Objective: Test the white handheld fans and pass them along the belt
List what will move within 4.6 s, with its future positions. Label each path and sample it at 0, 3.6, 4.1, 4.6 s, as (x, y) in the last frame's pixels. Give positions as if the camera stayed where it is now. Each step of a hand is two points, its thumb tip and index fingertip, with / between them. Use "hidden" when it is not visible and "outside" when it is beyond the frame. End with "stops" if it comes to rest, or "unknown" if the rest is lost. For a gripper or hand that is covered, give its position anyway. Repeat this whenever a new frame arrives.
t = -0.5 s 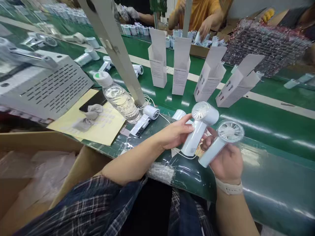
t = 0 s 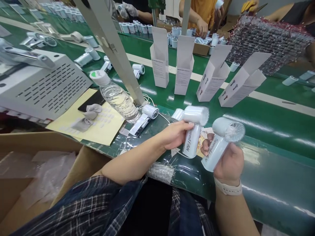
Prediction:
white handheld fan: (194, 130) (215, 205) outside outside
white handheld fan: (221, 142) hidden outside outside
white handheld fan: (178, 115) (178, 115) (183, 121) (179, 110)
left hand: (197, 125)/(197, 125) (221, 180)/(216, 136) (180, 118)/(175, 107) (177, 106)/(174, 101)

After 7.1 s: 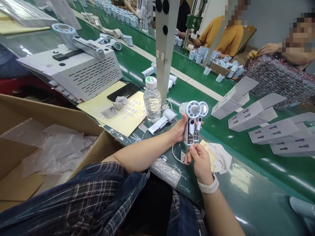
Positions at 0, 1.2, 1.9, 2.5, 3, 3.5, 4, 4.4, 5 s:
white handheld fan: (190, 121) (192, 123) (190, 122) (194, 127) (206, 143) (191, 161) (190, 149) (184, 147) (182, 148)
white handheld fan: (200, 120) (202, 122) (201, 121) (208, 123) (192, 146) stops
white charging cable: (176, 157) (176, 161) (179, 159) (181, 161) (183, 185) stops
left hand: (183, 113)/(195, 125) (185, 115)/(195, 126) (184, 112)/(195, 124) (186, 121)/(197, 131) (205, 151)/(203, 141) (192, 180)/(198, 156) (146, 117)/(147, 119) (155, 128)/(154, 130) (186, 149)/(184, 150)
right hand: (191, 146)/(191, 152) (191, 145)/(187, 150) (197, 143)/(194, 150) (198, 143)/(195, 151) (200, 144)/(202, 138) (179, 169)/(179, 154) (180, 157)/(177, 151) (173, 156)/(178, 154) (171, 159)/(177, 156)

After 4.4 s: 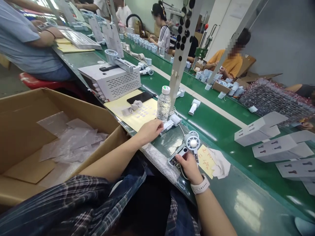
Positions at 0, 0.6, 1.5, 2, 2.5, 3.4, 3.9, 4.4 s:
white handheld fan: (185, 148) (184, 148) (191, 145) (189, 144) (183, 146) (191, 146) (202, 144) (188, 162)
clear bubble wrap bag: hidden hidden hidden hidden hidden (166, 133) (174, 145) hidden
left hand: (162, 128)/(161, 130) (187, 147)/(185, 148) (126, 137)/(130, 135) unknown
right hand: (175, 154)/(179, 155) (172, 155)/(178, 156) (180, 156)/(179, 156) (180, 152)/(180, 148) (175, 153)/(177, 151) (186, 151)/(184, 145) (199, 151)/(198, 144) (186, 174)/(190, 162)

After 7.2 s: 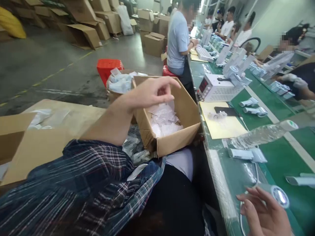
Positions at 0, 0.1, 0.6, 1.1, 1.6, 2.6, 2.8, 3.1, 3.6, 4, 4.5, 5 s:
white handheld fan: (273, 196) (273, 196) (263, 210) (298, 207) (301, 191) (297, 179) (305, 184) (305, 187) outside outside outside outside
white charging cable: (242, 220) (242, 220) (242, 220) (242, 220) (241, 203) (254, 197) (257, 198) (262, 211) (283, 216) stops
left hand: (175, 101)/(179, 91) (206, 133)/(210, 128) (264, 206)/(282, 202) (313, 215)/(310, 199) (301, 178)/(306, 198) (294, 160)/(295, 188) (299, 169)/(298, 194) (302, 170)/(306, 196) outside outside outside/(314, 221) outside/(308, 216)
right hand: (243, 199)/(250, 190) (247, 204)/(252, 195) outside outside (295, 228)/(297, 221) (283, 215)/(266, 214) (287, 218)/(271, 219) (291, 223)/(270, 217) outside outside outside outside

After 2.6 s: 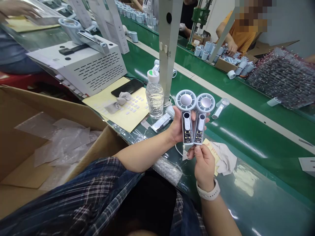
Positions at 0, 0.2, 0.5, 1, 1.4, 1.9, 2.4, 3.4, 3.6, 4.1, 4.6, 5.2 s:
white handheld fan: (187, 115) (189, 117) (191, 119) (210, 128) (209, 126) (210, 128) (211, 127) (207, 125) (208, 126) (209, 131) (206, 135) (211, 135)
white handheld fan: (202, 117) (204, 117) (205, 119) (242, 139) (240, 143) (234, 142) (232, 141) (228, 141) (229, 141) (228, 144) (232, 149) (234, 150)
white charging cable: (179, 151) (180, 151) (185, 159) (193, 150) stops
left hand: (175, 103)/(192, 120) (177, 111)/(194, 124) (181, 109)/(198, 121) (208, 132)/(211, 131) (211, 144)/(211, 129) (211, 145)/(209, 131) (211, 144)/(206, 131) (211, 135)/(207, 126) (211, 137)/(207, 126) (207, 129)/(204, 126) (211, 150)/(211, 139) (209, 137)/(212, 130)
right hand: (196, 145)/(191, 154) (199, 144)/(194, 154) (202, 145)/(195, 151) (219, 153)/(224, 138) (223, 151)/(225, 142) (219, 150)/(220, 143) (218, 149)/(221, 142) (219, 145)/(219, 140) (220, 145)/(220, 142) (237, 147)/(222, 138) (239, 151)/(225, 141) (243, 153)/(234, 144)

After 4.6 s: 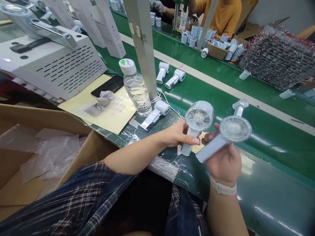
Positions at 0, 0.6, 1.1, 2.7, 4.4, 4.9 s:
white handheld fan: (195, 127) (202, 127) (206, 133) hidden (263, 223) (311, 212)
white handheld fan: (225, 138) (227, 139) (224, 137) hidden (215, 188) hidden
left hand: (201, 142)/(202, 130) (199, 128)/(203, 121) (200, 133)/(198, 124) unknown
right hand: (232, 139)/(218, 131) (236, 141)/(227, 132) (228, 135)/(225, 129) unknown

